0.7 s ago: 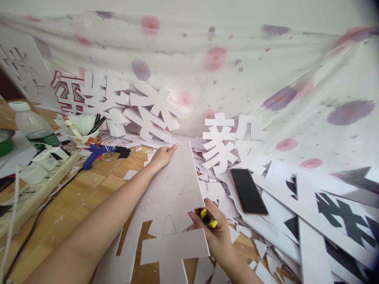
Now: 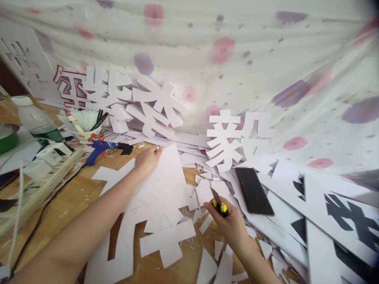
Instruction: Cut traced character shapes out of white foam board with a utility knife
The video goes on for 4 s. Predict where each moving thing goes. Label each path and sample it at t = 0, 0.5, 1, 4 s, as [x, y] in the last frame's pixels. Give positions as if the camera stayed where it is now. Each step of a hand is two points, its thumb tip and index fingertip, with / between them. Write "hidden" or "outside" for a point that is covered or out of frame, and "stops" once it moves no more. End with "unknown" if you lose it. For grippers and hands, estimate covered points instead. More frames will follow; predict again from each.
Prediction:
white foam board with traced character: [152, 199] [139, 201] [136, 197] [163, 171]
yellow and black utility knife: [220, 207] [209, 202] [226, 192] [252, 212]
pile of white foam scraps: [204, 197] [193, 204] [201, 199] [227, 201]
left hand: [163, 147]/[158, 157] [153, 158]/[144, 161] [147, 157]/[140, 160] [164, 139]/[158, 140]
right hand: [206, 203]/[212, 212] [205, 204]/[205, 196] [220, 195]/[222, 188] [245, 210]/[244, 202]

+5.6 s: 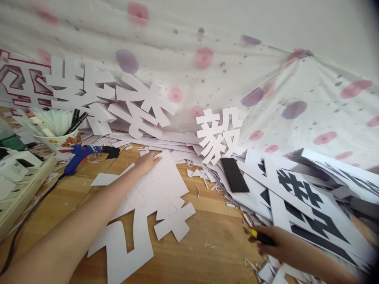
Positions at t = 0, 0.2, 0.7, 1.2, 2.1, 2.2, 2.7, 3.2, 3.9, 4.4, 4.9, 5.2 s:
white foam board with traced character: [148, 193] [146, 190] [145, 193] [148, 194] [152, 191] [153, 192] [151, 191] [149, 196] [147, 203] [145, 199] [150, 202] [150, 202]
yellow and black utility knife: hidden [228, 196] [198, 167] [218, 167] [252, 211] [244, 206] [256, 242] [243, 222] [199, 191] [206, 193] [195, 190] [193, 191]
pile of white foam scraps: [213, 183] [213, 183] [206, 176] [215, 183] [218, 185] stops
left hand: [161, 157]/[155, 159] [163, 155]/[157, 157] [159, 156]/[153, 158] [162, 157]/[157, 158] [165, 158]/[159, 159] [166, 158]/[161, 158] [166, 158]/[160, 159] [165, 160]/[159, 160] [153, 161]/[147, 163] [150, 156]/[145, 158] [176, 187]/[178, 176] [176, 186]/[177, 176]

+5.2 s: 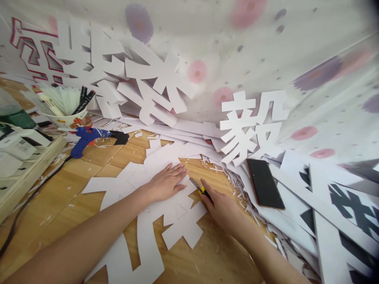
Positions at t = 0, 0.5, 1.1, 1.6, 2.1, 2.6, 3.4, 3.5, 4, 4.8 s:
white foam board with traced character: [154, 199] [155, 200] [154, 200] [151, 204] [158, 187] [167, 187] stops
yellow and black utility knife: [205, 194] [204, 191] [204, 188] [203, 199] [212, 210] [215, 209] [204, 204] stops
left hand: [186, 185]/[189, 173] [182, 179]/[189, 163] [175, 174]/[184, 157] [160, 158]/[156, 150] [174, 143]/[177, 134] [184, 171]/[188, 162] [184, 187]/[186, 170] [185, 187]/[187, 170] unknown
right hand: [204, 195]/[201, 179] [203, 194]/[201, 178] [199, 189]/[200, 178] [191, 192]/[195, 187] [198, 200]/[205, 196] [212, 212]/[213, 213] [200, 207]/[201, 204] [201, 207]/[202, 204] [202, 206]/[203, 206] [202, 207]/[206, 208]

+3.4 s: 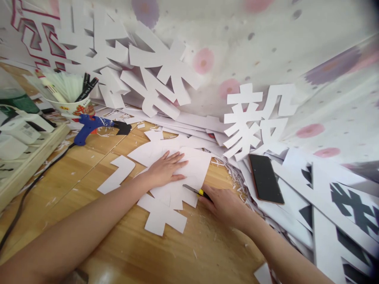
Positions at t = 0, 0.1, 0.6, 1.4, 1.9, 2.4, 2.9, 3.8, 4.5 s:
right hand: [200, 197]/[201, 195] [200, 197]/[201, 195] [202, 197]/[203, 196] [202, 197]/[206, 199] [203, 196]/[206, 196] [202, 196]/[206, 196] [203, 197]/[206, 197] [208, 199]/[209, 197] [211, 202]/[212, 200]

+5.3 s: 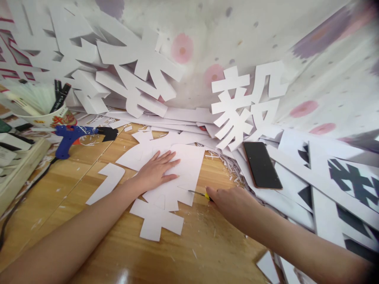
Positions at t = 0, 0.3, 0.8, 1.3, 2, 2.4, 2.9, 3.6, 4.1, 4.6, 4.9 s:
white foam board with traced character: hidden hidden hidden [160, 177] [160, 177] [160, 176] [160, 176] [160, 176] [160, 176] [158, 175] [152, 176]
yellow and black utility knife: [208, 196] [212, 198] [216, 201] [226, 195] [200, 192] [197, 192] [199, 192] [209, 197] [225, 202] [216, 204] [212, 214]
right hand: [216, 201]/[213, 197] [220, 203]/[214, 197] [222, 205]/[220, 201] [222, 200]/[229, 201] [197, 195]/[202, 194] [199, 194]/[202, 194] [204, 196]/[205, 194] [215, 201]/[215, 198] [223, 207]/[227, 207] [198, 188]/[204, 193] [194, 200]/[200, 206]

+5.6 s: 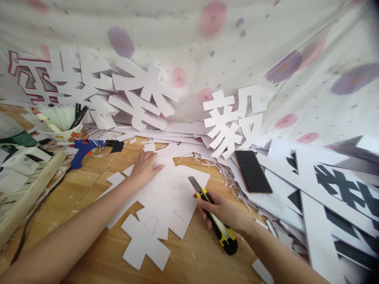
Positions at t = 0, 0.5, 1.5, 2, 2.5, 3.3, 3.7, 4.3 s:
white foam board with traced character: [159, 193] [159, 201] [161, 173] hidden hidden [161, 175] [161, 175] hidden
yellow and black utility knife: [212, 213] [208, 212] [189, 192] [188, 192] [188, 191] [187, 192] stops
left hand: [163, 164]/[158, 154] [164, 162]/[156, 149] [166, 140]/[164, 135] unknown
right hand: [197, 200]/[198, 205] [192, 198]/[199, 205] [185, 194]/[191, 196] [184, 194]/[190, 194] [184, 194]/[190, 194] [183, 193]/[190, 193] [183, 193]/[190, 194] [186, 194]/[188, 191]

